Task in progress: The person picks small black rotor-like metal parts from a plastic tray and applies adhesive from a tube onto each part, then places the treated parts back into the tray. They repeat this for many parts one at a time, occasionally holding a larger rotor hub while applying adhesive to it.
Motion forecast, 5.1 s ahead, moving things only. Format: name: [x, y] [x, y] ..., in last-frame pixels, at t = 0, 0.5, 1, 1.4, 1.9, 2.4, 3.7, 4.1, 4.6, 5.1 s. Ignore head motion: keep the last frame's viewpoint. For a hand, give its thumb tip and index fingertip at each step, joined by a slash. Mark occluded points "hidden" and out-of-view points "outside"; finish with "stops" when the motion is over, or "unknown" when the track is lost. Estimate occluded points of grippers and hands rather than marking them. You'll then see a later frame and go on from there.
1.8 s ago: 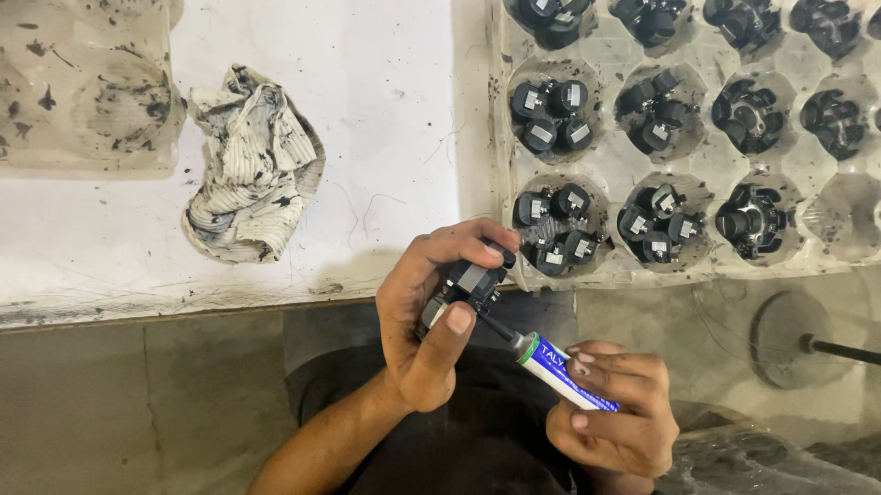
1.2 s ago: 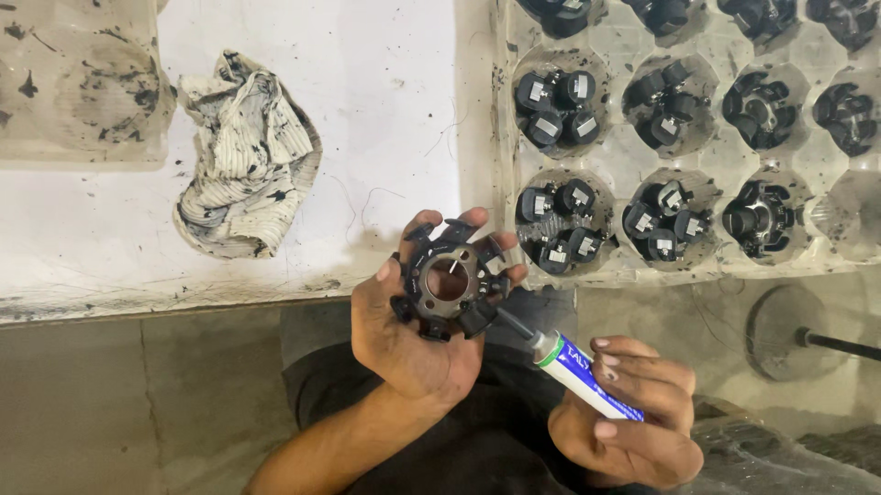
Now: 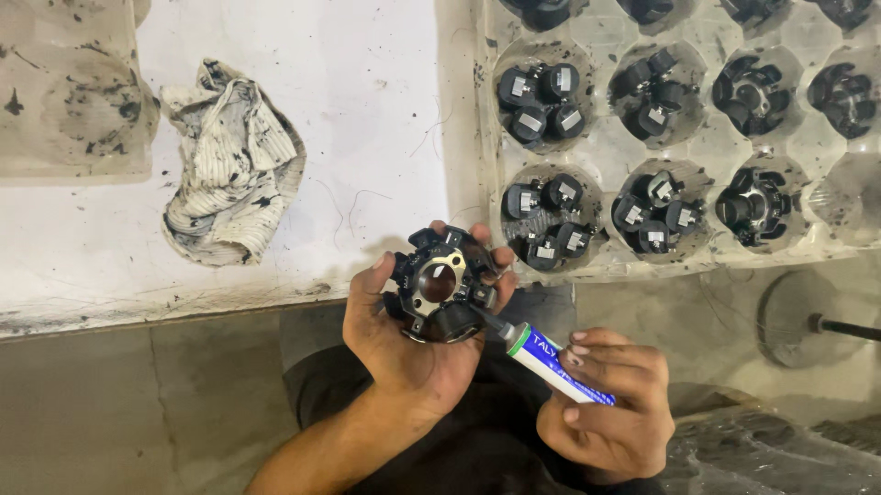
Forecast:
white and blue adhesive tube: [546, 360] [730, 399] [707, 396] [701, 385] [713, 395] [632, 364] [581, 361] stops
black rotor hub with metal center: [439, 283] [763, 135] [852, 229] [846, 205] stops
black rotor hub with metal center: hidden outside outside outside outside [732, 241] [545, 285] [542, 266] [520, 266] [498, 275]
left hand: [377, 253]/[438, 223] [677, 70]/[713, 89] [848, 179]/[839, 172] [849, 238]/[837, 201] outside/[876, 260] [598, 291]/[595, 159] [519, 308]/[533, 263] [512, 280]/[531, 244] [458, 258]/[502, 225] [428, 254]/[486, 221]
right hand: [560, 378]/[579, 404] [734, 417]/[764, 448] [712, 404]/[736, 435] [709, 400]/[723, 427] [720, 411]/[730, 429] [640, 376]/[673, 398] [582, 376]/[607, 400] [584, 372]/[606, 398] [587, 369]/[611, 399] [600, 361]/[609, 398]

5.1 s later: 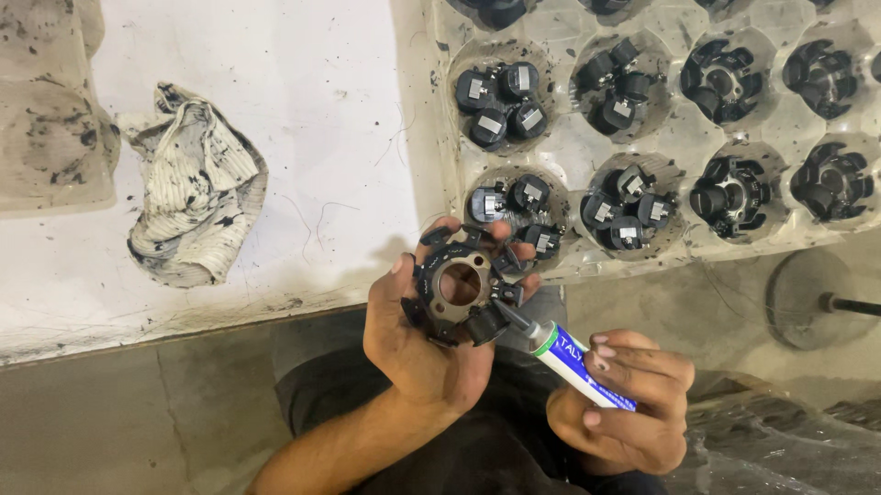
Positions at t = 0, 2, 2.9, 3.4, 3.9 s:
white and blue adhesive tube: [571, 360] [733, 393] [697, 332] [678, 334] [691, 345]
black rotor hub with metal center: [460, 285] hidden outside stops
left hand: [397, 264]/[456, 226] outside [442, 62]/[461, 21] [542, 82]/[582, 59] [556, 101]/[611, 51]
right hand: [584, 362]/[595, 399] [749, 420]/[750, 433] [703, 347]/[727, 369] [685, 347]/[710, 370] [697, 357]/[719, 375]

